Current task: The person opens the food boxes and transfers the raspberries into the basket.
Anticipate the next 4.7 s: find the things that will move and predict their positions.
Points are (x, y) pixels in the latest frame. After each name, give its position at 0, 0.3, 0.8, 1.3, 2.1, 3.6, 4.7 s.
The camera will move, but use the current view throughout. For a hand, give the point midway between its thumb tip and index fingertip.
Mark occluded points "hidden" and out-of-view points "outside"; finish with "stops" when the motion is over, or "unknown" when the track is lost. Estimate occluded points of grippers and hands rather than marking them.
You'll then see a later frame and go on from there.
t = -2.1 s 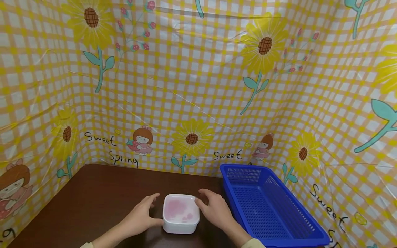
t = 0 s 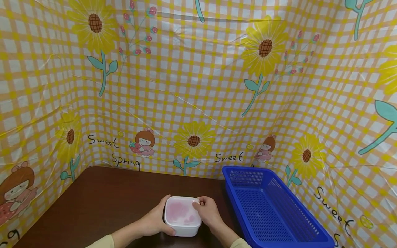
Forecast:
translucent plastic box lid: (183, 211) (183, 211) (183, 211) (182, 210) (183, 209) (184, 207) (190, 184)
right hand: (205, 201) (205, 201) (206, 200) (206, 197) (205, 196) (207, 191) (210, 179)

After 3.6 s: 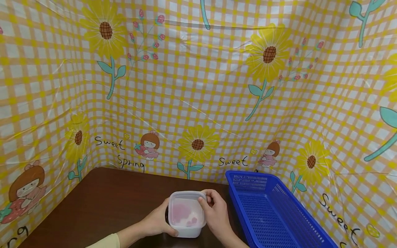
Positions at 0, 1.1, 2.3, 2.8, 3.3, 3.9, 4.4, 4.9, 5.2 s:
translucent plastic box lid: (187, 209) (193, 186) (184, 191) stops
right hand: (210, 195) (214, 182) (206, 192) (208, 194) (208, 194) (208, 192) (199, 200) (193, 201) (191, 200)

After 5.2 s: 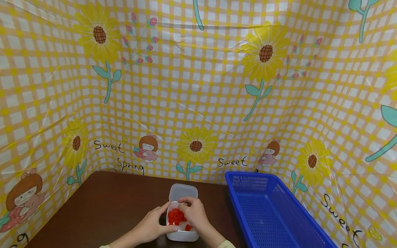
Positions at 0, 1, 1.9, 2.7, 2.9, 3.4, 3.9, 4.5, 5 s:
right hand: (189, 203) (186, 205) (186, 207) (186, 211) (186, 212) (184, 213) stops

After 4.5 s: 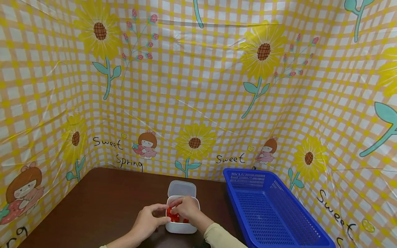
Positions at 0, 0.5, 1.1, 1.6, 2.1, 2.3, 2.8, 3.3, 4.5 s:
right hand: (181, 208) (181, 209) (181, 209) (180, 210) (179, 209) (179, 210) (181, 214) (182, 216) (183, 218)

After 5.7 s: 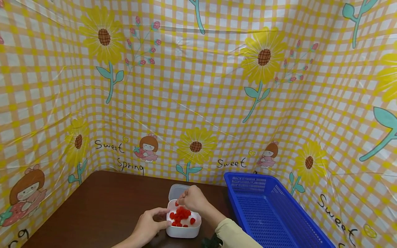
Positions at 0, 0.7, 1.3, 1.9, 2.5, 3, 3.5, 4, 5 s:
red raspberry: (177, 204) (193, 187) (215, 177) (235, 177) (249, 186) (256, 194) (259, 203) stops
right hand: (189, 202) (204, 186) (226, 175) (246, 177) (263, 183) (269, 191) (274, 194) (260, 186) (216, 187)

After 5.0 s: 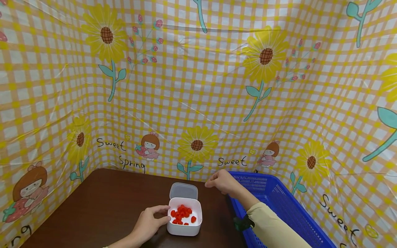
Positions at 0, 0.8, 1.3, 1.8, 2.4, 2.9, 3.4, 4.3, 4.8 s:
right hand: (216, 185) (197, 196) (190, 202) (185, 205) (184, 208) (184, 209) (183, 211) stops

